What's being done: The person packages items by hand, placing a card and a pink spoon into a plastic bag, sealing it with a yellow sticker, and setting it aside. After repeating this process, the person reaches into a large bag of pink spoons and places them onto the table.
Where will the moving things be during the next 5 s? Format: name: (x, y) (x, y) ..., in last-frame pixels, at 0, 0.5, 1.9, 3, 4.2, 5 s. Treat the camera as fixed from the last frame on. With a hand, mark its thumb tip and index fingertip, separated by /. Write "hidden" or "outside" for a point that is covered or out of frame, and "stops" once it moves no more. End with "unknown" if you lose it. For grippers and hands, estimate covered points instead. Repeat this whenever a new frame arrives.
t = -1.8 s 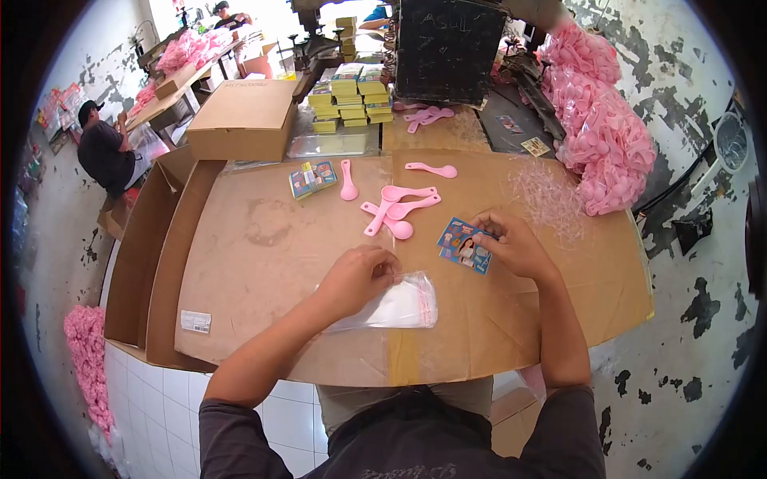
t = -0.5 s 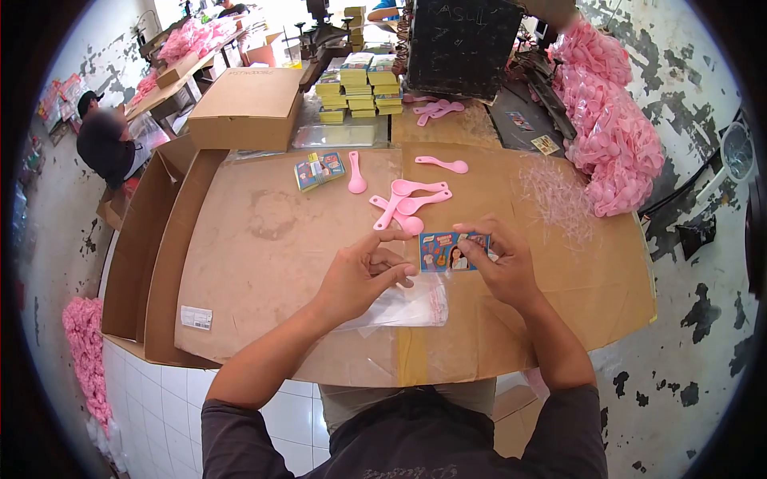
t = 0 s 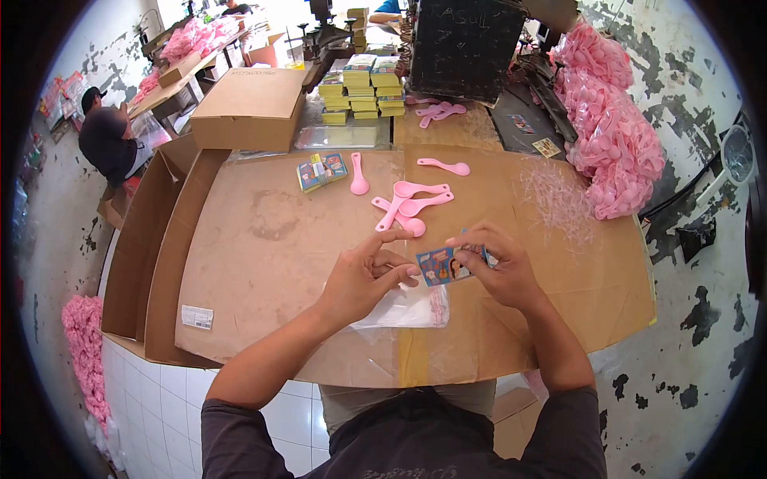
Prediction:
blue picture card with yellow back: (449, 265) (430, 280) (419, 285) (405, 299) (416, 320) (411, 331)
pink plastic spoon: (445, 165) (445, 165) (454, 224) (427, 265) (425, 288) hidden
clear plastic bag: (393, 296) (404, 295) (412, 292) (407, 292) (416, 305) (418, 313)
left hand: (411, 270)/(410, 235) (420, 284)/(421, 247) (419, 278)/(426, 265) (417, 271)/(423, 251) (417, 274)/(428, 247) (423, 295)/(430, 257)
right hand: (461, 256)/(453, 241) (440, 266)/(441, 248) (469, 207)/(469, 175) (454, 246)/(448, 224) (446, 251)/(447, 236) (442, 273)/(448, 258)

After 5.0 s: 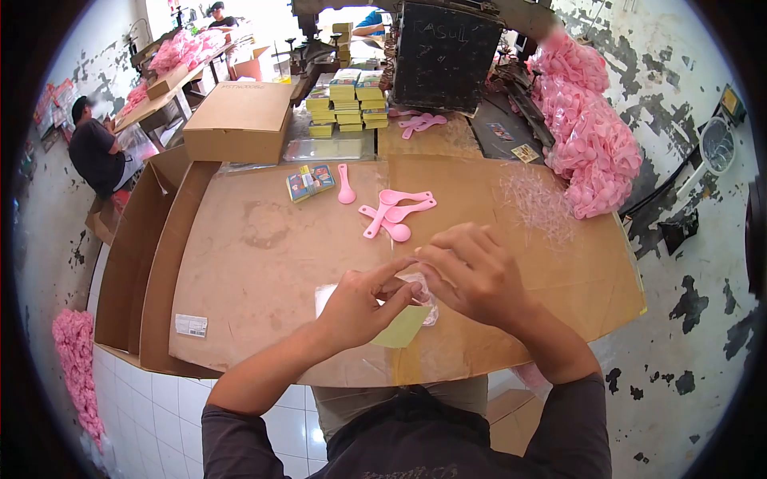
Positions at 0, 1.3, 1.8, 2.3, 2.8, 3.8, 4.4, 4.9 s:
blue picture card with yellow back: (401, 326) (406, 302) (415, 291) (416, 292) (412, 282) hidden hidden hidden
blue picture card with yellow back: (457, 244) (457, 244) (457, 244) (457, 244) (457, 244) (463, 251) (437, 290) (426, 298)
clear plastic bag: (407, 308) (405, 287) (415, 284) (417, 288) (413, 280) hidden hidden hidden
clear plastic bag: hidden hidden hidden hidden hidden hidden (391, 292) (381, 276)
left hand: (411, 292)/(417, 256) (394, 259)/(394, 235) (396, 260)/(406, 251) (392, 265)/(403, 255) (388, 259)/(401, 245) (384, 276)/(383, 254) (388, 280)/(388, 266) (375, 256)/(371, 245)
right hand: (428, 269)/(433, 254) (421, 270)/(411, 255) (435, 259)/(426, 253) (441, 263)/(431, 258) (433, 277)/(422, 262) (472, 257)/(470, 238) (442, 293)/(432, 284) (433, 295)/(424, 287)

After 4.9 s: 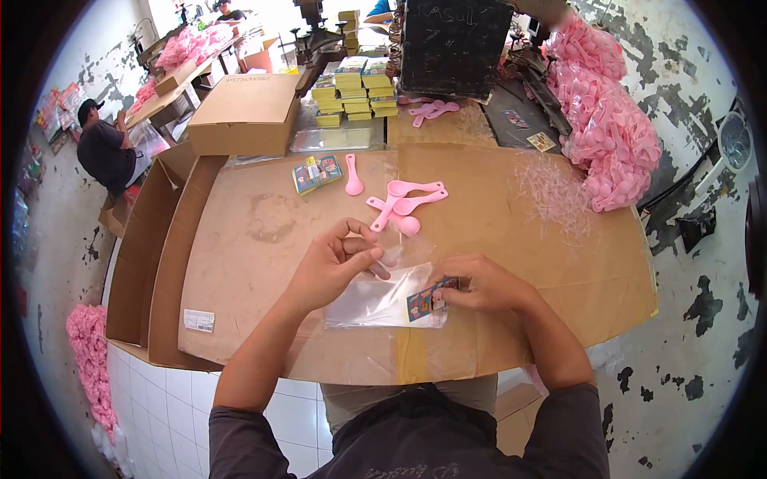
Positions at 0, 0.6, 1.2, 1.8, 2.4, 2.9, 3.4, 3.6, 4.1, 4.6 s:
blue picture card with yellow back: (431, 298) (437, 270) (443, 250) (427, 272) (398, 273) (395, 272) (410, 286) (404, 296) hidden hidden
pink plastic spoon: (412, 187) (412, 187) (412, 187) (412, 187) (412, 187) (440, 231) (403, 288) (394, 300) (424, 284) (426, 320)
clear plastic bag: (386, 273) (387, 295) (387, 292) (399, 295) (390, 287) (387, 286) (402, 292) (399, 298) (418, 279) (407, 284)
left hand: (379, 253)/(375, 241) (400, 280)/(404, 245) (400, 275)/(405, 239) (403, 282)/(407, 244) (395, 261)/(398, 239) (392, 258)/(399, 245) (404, 273)/(414, 258) (398, 278)/(412, 271) (401, 285)/(415, 256) (412, 283)/(422, 262)
right hand: (441, 293)/(432, 284) (446, 262)/(436, 244) (447, 243)/(450, 218) (434, 264)/(436, 236) (426, 183)/(420, 175) (454, 221)/(447, 219) (423, 269)/(386, 237) (432, 266)/(402, 238) (432, 262)/(428, 254) (413, 272)/(412, 259)

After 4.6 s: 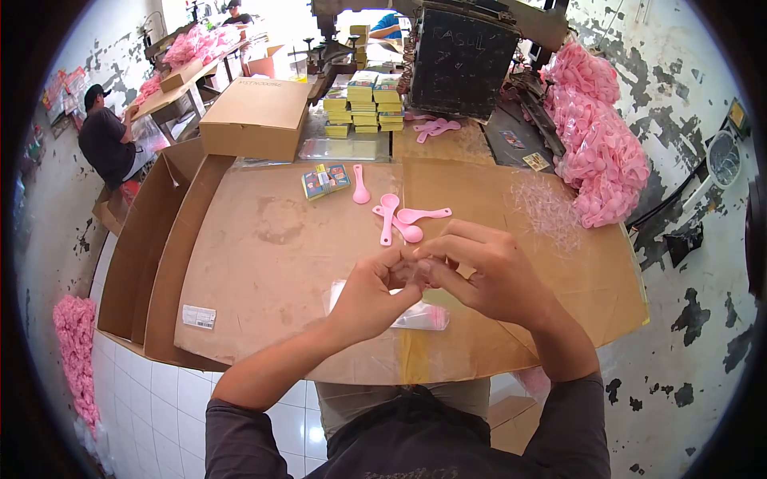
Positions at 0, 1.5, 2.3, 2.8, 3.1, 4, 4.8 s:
blue picture card with yellow back: hidden (417, 296) (425, 285) (429, 285) (427, 281) (145, 251) hidden
small stack of picture cards: hidden hidden hidden hidden hidden (329, 178) (313, 180)
pink plastic spoon: (436, 315) hidden hidden hidden hidden (142, 232) hidden
clear plastic bag: (421, 281) (417, 288) (425, 281) (429, 284) (427, 281) (144, 246) hidden
left hand: (424, 281)/(432, 263) (411, 266)/(412, 240) (406, 262)/(413, 253) (406, 264)/(417, 255) (403, 264)/(412, 251) (187, 204)/(201, 190) (305, 202)/(295, 172)
right hand: (429, 268)/(429, 256) (570, 220)/(567, 201) (446, 259)/(438, 256) (451, 261)/(442, 258) (445, 266)/(434, 248) (450, 257)/(445, 243) (446, 265)/(443, 250)

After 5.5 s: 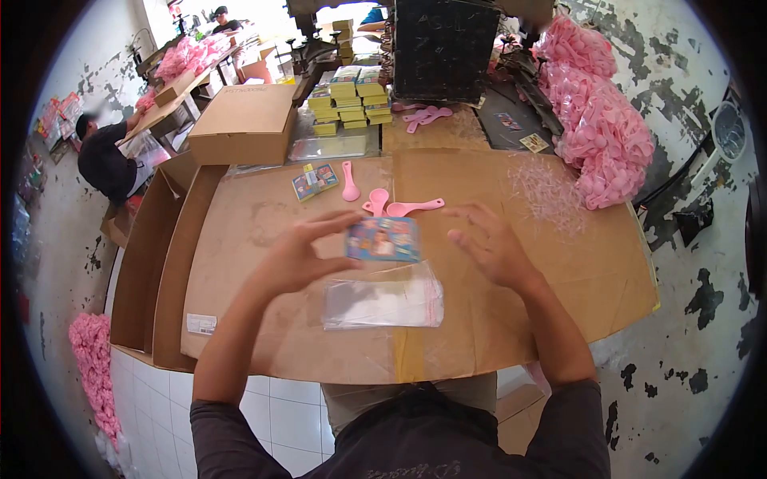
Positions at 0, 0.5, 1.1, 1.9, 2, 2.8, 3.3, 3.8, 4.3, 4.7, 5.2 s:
blue picture card with yellow back: hidden hidden (477, 246) (423, 265) (422, 266) (421, 265) (419, 269) (419, 252) (422, 241) (429, 231) (424, 254)
small stack of picture cards: (382, 238) (475, 275) (456, 278) stops
clear plastic bag: hidden (391, 295) (387, 288) (367, 302) (369, 302) (374, 298) stops
left hand: (358, 269)/(362, 217) (426, 288)/(430, 246) (390, 279)/(387, 270) (391, 272)/(386, 239) (394, 279)/(391, 240) (391, 272)/(381, 214) (392, 272)/(386, 221) (396, 271)/(386, 224) (394, 267)/(386, 225) (390, 264)/(385, 235) (393, 267)/(390, 236)
right hand: (453, 237)/(450, 217) (477, 273)/(475, 252) (480, 248)/(479, 235) (436, 261)/(416, 243) (435, 260)/(411, 247) (430, 255)/(412, 244) (432, 260)/(418, 256) (428, 246)/(413, 232) (429, 235)/(423, 219) (435, 226)/(430, 209) (433, 244)/(423, 238)

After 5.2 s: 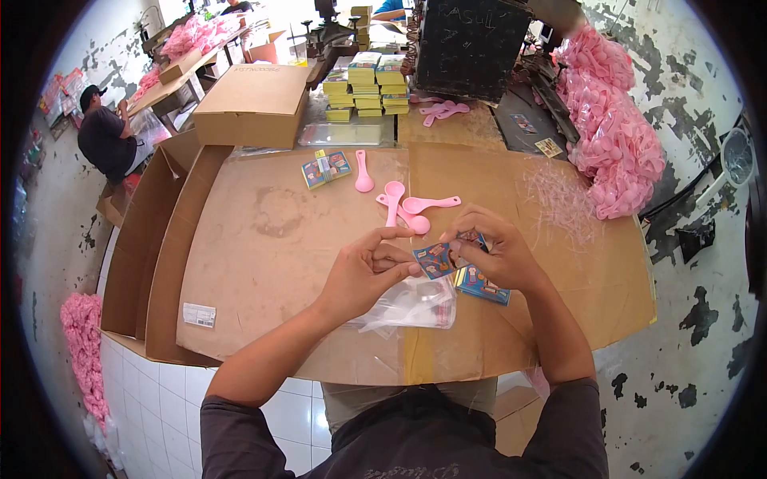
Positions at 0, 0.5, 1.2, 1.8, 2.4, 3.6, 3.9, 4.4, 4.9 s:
blue picture card with yellow back: (447, 255) (433, 260) (397, 264) (400, 288) hidden (402, 268) (406, 260) (415, 267) (423, 273)
pink plastic spoon: (430, 204) (430, 204) (434, 200) (435, 240) (417, 265) hidden hidden hidden hidden
clear plastic bag: (398, 298) (406, 298) (386, 286) (391, 296) (404, 277) (402, 264) (406, 255) (415, 262) (424, 269)
left hand: (413, 267)/(410, 234) (416, 272)/(415, 241) (399, 244)/(402, 234) (407, 254)/(411, 239) (398, 241)/(411, 214) (404, 238)/(410, 216) (403, 233)/(411, 215) (406, 234)/(412, 220) (408, 244)/(414, 230)
right hand: (457, 245)/(448, 238) (432, 246)/(427, 232) (447, 202)/(441, 192) (445, 230)/(433, 216) (441, 240)/(437, 233) (553, 180)/(548, 182) (573, 179)/(568, 163) (428, 255)/(419, 229) (440, 239)/(431, 233)

